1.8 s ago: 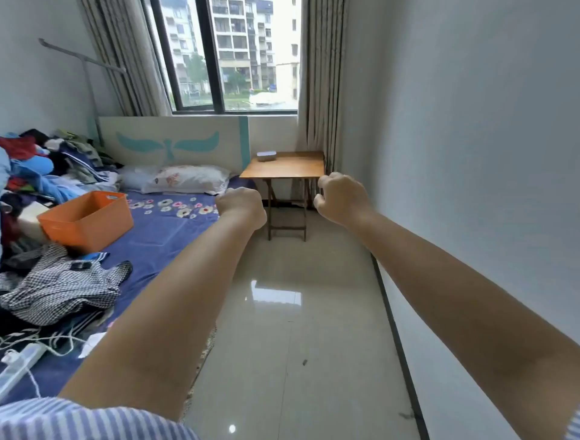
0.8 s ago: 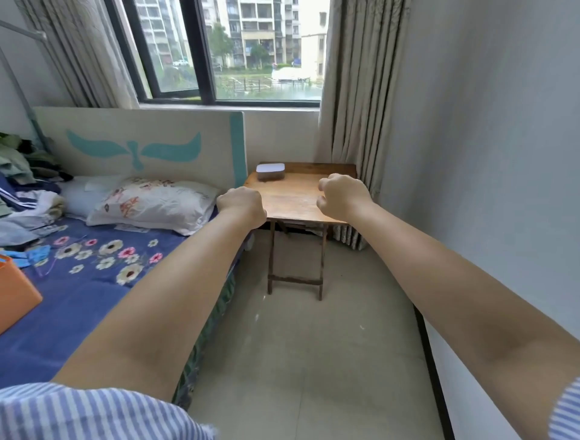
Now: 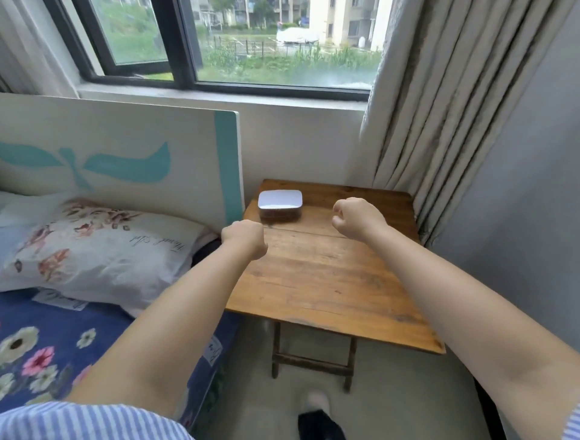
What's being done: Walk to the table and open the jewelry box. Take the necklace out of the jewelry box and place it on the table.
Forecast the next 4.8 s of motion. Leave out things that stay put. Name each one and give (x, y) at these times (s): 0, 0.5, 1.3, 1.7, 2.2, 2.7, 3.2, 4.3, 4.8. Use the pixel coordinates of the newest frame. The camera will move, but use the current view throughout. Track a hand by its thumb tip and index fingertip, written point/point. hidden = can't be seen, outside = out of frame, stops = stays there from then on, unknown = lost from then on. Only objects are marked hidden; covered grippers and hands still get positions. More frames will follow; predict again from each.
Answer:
clear jewelry box with white lid: (280, 203) (280, 203) (283, 207) (285, 234) (285, 228) (286, 235) stops
thin silver necklace with small ornate pendant: hidden hidden hidden hidden (270, 233) (270, 233) hidden (279, 217) (345, 198)
silver necklace with pale blue pendant: hidden hidden hidden hidden (295, 241) (295, 241) hidden (313, 219) (368, 203)
left hand: (257, 238)/(254, 239) (260, 201)/(255, 204) (263, 214)/(264, 212) (263, 234)/(264, 237) (271, 206)/(268, 199) (256, 258)/(262, 253) (266, 238)/(270, 241) (278, 214)/(279, 217) (336, 186)/(342, 189)
right hand: (338, 214)/(339, 213) (311, 195)/(309, 199) (300, 219)/(294, 219) (301, 245)/(304, 246) (314, 206)/(311, 205) (302, 255)/(301, 255) (299, 255)/(297, 258) (324, 210)/(316, 210) (377, 187)/(372, 187)

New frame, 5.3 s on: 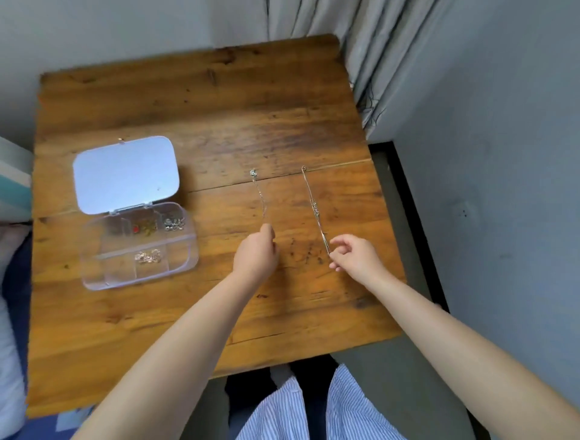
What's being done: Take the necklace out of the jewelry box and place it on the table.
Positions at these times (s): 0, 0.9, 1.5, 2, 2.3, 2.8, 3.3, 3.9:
thin silver necklace with small ornate pendant: (261, 198) (284, 263) stops
silver necklace with pale blue pendant: (315, 210) (322, 252) stops
gold necklace with red pendant: (144, 228) (144, 228) (144, 228) (144, 228) (150, 231) (143, 231) (204, 154) (288, 50)
silver necklace with round gem pendant: (173, 223) (173, 223) (173, 223) (171, 226) (169, 226) (164, 225) (231, 131) (304, 48)
left hand: (270, 240)/(268, 235) (308, 329)/(305, 334) (145, 277)/(151, 276) (132, 234)/(136, 230) (132, 229)/(138, 227) (121, 237)/(132, 230) (172, 111)/(178, 116) outside
right hand: (332, 251)/(327, 244) (344, 308)/(342, 304) (223, 254)/(223, 253) (176, 224)/(177, 228) (170, 224)/(176, 226) (173, 203)/(172, 206) (243, 83)/(239, 83) outside

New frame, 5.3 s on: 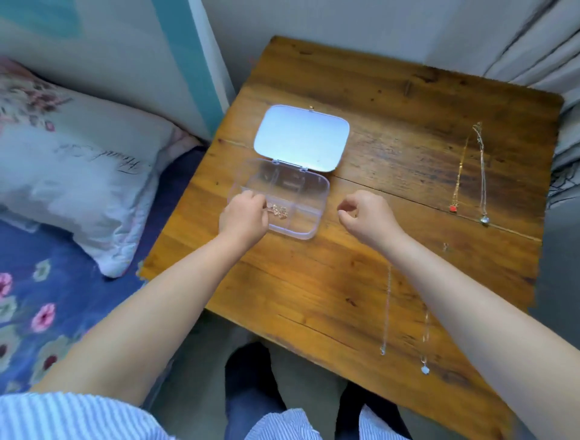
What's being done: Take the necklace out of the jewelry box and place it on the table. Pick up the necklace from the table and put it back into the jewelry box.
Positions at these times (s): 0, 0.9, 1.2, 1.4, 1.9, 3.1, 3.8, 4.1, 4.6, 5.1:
thin silver necklace with small ornate pendant: (387, 304) (387, 304) (387, 304) (387, 304) (387, 304) (387, 304) (381, 279) (382, 276) (382, 281) (313, 233)
silver necklace with pale blue pendant: (426, 331) (426, 331) (426, 331) (426, 331) (426, 331) (426, 331) (427, 299) (426, 302) (425, 307) (403, 269)
rose gold necklace with flower pendant: (277, 211) (271, 208) (269, 206) (296, 193) (429, 110) (418, 189) stops
left hand: (261, 208)/(260, 205) (235, 194)/(237, 173) (234, 194)/(238, 174) (234, 194)/(236, 177) (330, 165)/(330, 163) (389, 305)/(374, 288) (363, 349)/(370, 336) (369, 337)/(369, 331) (345, 318)/(346, 319) (306, 213)/(312, 216)
right hand: (343, 210)/(339, 211) (278, 207)/(276, 211) (276, 202)/(277, 205) (314, 191)/(307, 187) (508, 51)/(500, 44) (439, 296)/(440, 287) (411, 373)/(406, 366) (404, 386)/(405, 376) (442, 379)/(432, 372) (416, 231)/(406, 233)

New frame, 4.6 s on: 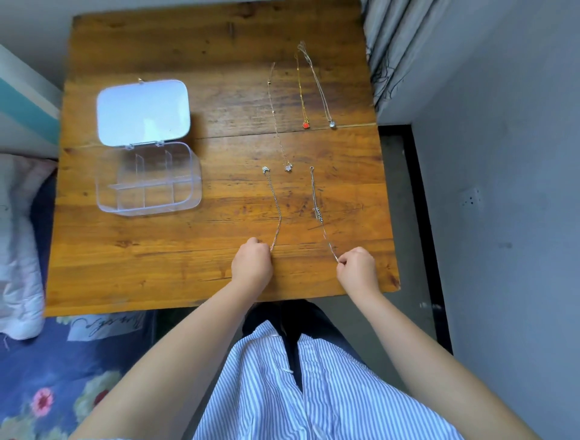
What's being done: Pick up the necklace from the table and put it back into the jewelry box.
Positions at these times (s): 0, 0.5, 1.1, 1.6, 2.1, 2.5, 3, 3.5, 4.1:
thin silver necklace with small ornate pendant: (278, 210) (165, 193) (26, 146) (43, 141) (97, 157) (125, 178) stops
silver necklace with pale blue pendant: (318, 214) (248, 185) (79, 151) (74, 132) (147, 167) (154, 169) stops
silver necklace with round gem pendant: (319, 88) (319, 88) (319, 88) (319, 88) (319, 88) (319, 88) (319, 88) (318, 87) (328, 109)
rose gold necklace with flower pendant: (275, 120) (275, 120) (275, 120) (275, 120) (275, 120) (275, 120) (275, 120) (274, 119) (276, 135)
left hand: (258, 254)/(263, 255) (151, 176)/(162, 177) outside (16, 102)/(30, 98) (79, 142)/(93, 141) (103, 160)/(116, 158) (197, 142)/(205, 134) (290, 178)/(288, 163) (270, 174)/(265, 172)
right hand: (347, 260)/(342, 259) (243, 149)/(234, 154) (92, 113)/(68, 114) (90, 98)/(66, 97) (160, 163)/(141, 155) (157, 159)/(155, 157) (287, 140)/(284, 143) (331, 129)/(330, 114) (352, 146)/(349, 150)

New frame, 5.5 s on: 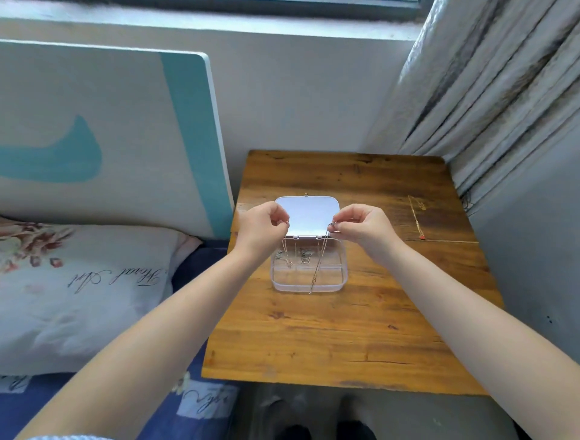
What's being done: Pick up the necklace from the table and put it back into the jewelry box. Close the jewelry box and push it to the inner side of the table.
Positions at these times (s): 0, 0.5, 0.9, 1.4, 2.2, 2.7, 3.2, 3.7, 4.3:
clear jewelry box with white lid: (309, 254) (309, 254) (309, 254) (309, 254) (309, 254) (309, 254) (309, 254) (307, 263) (288, 209)
silver necklace with round gem pendant: (320, 259) (307, 251) (303, 265) (301, 280) (302, 279) (302, 279) (302, 279) hidden hidden
rose gold necklace with flower pendant: (286, 249) (282, 247) (279, 269) (280, 273) (282, 279) (282, 279) (282, 279) hidden hidden
left hand: (280, 219)/(286, 219) (277, 225)/(282, 224) (272, 256)/(279, 255) (284, 264)/(284, 263) (276, 277)/(277, 253) (273, 268)/(270, 252) (271, 270)/(271, 258) (280, 268)/(272, 264) (271, 219)/(261, 220)
right hand: (336, 227)/(335, 222) (323, 241)/(320, 237) (315, 264)/(311, 261) (306, 262)/(302, 261) (328, 226)/(328, 221) (312, 272)/(305, 270) (338, 218)/(338, 208) (343, 272)/(342, 263) (314, 221)/(314, 211)

